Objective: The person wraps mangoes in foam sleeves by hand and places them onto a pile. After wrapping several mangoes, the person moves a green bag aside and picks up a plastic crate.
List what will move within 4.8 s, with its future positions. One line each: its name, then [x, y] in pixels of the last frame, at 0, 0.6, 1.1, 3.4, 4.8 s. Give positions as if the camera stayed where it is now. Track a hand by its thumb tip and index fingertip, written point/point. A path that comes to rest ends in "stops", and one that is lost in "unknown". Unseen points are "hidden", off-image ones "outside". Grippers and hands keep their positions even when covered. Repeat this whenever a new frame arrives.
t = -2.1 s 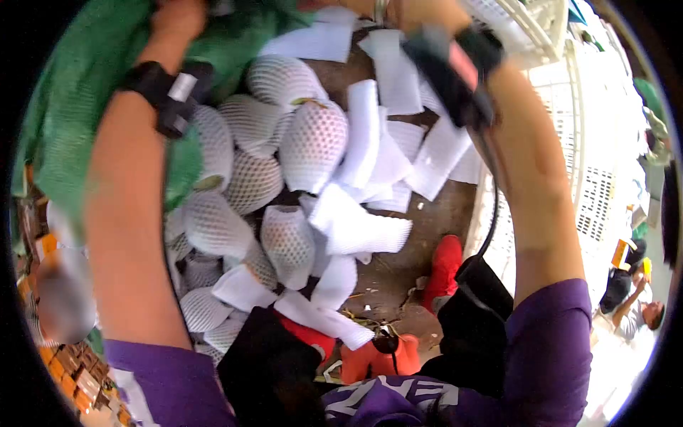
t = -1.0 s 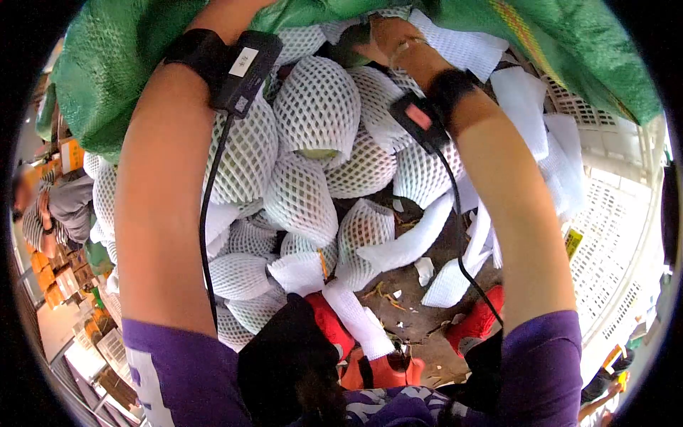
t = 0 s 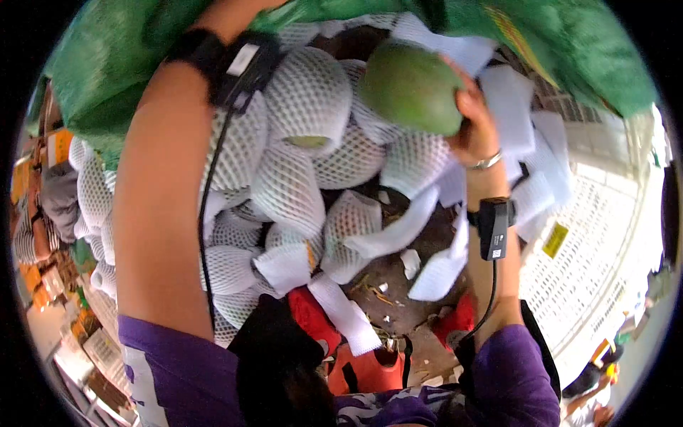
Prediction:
green mango: [412, 88] [394, 389] [374, 340] outside [407, 354]
white foam net sleeve: [344, 313] [344, 313] [344, 313] [350, 407] [405, 329]
left hand: outside outside/[420, 416] [349, 344]/[349, 334] [337, 413]/[328, 402] [404, 342]/[410, 335]
right hand: [467, 88]/[433, 57] [442, 354]/[388, 354] [377, 339]/[388, 314] [398, 401]/[399, 368] [436, 319]/[442, 303]

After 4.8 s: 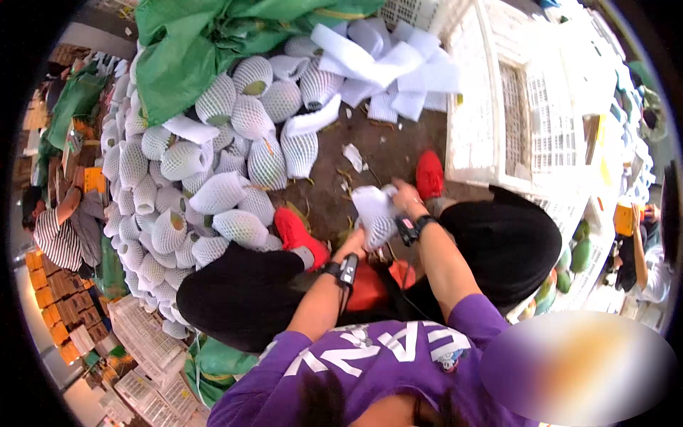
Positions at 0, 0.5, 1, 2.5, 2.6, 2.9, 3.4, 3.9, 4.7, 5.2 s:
green mango: [379, 227] [339, 205] [308, 236] hidden hidden hidden hidden hidden hidden hidden
white foam net sleeve: [376, 216] [331, 198] [312, 226] hidden hidden hidden hidden hidden hidden hidden
white foam net sleeve: [190, 129] [190, 129] [190, 129] [192, 138] [193, 143] [351, 136] [376, 94] [367, 51] hidden hidden
empty white plastic crate: [507, 112] [507, 112] [507, 112] [507, 112] [507, 112] [507, 112] [507, 112] [507, 112] [504, 101] [556, 96]
left hand: [372, 217]/[379, 215] [307, 189]/[333, 178] [271, 235]/[281, 222] [191, 135]/[167, 132] [189, 144]/[171, 142] [329, 142]/[326, 135] [368, 94]/[379, 63] [350, 23]/[344, 16] [478, 124]/[461, 123] [543, 3]/[547, 50]
right hand: [393, 190]/[392, 178] [354, 179]/[353, 173] [336, 213]/[331, 212] [401, 189]/[389, 155] [407, 192]/[394, 158] [422, 209]/[411, 173] [440, 217]/[427, 189] [449, 140]/[433, 120] [552, 179]/[545, 189] [656, 180]/[653, 212]

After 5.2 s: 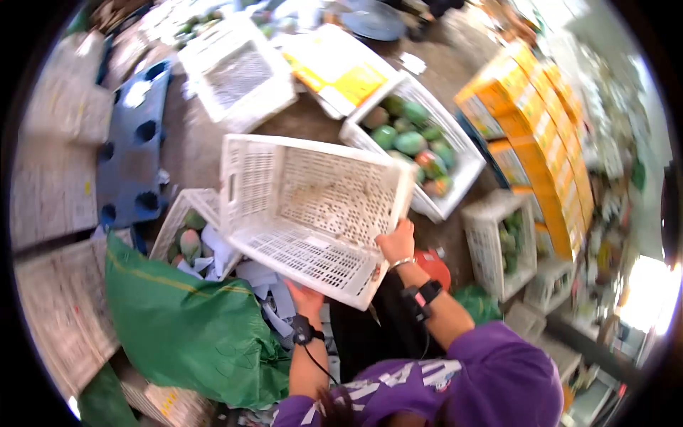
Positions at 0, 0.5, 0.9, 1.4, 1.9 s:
empty white plastic crate: [315, 213] [389, 224] [431, 217] [444, 201] [453, 199]
left hand: [287, 273]/[310, 264] [356, 293]/[359, 278] [412, 291]/[408, 276] [455, 258]/[451, 263] [524, 221]/[523, 213]
right hand: [380, 233]/[397, 218] [475, 276]/[484, 266] [517, 263]/[522, 250] [507, 256]/[508, 250] [508, 254]/[512, 249]

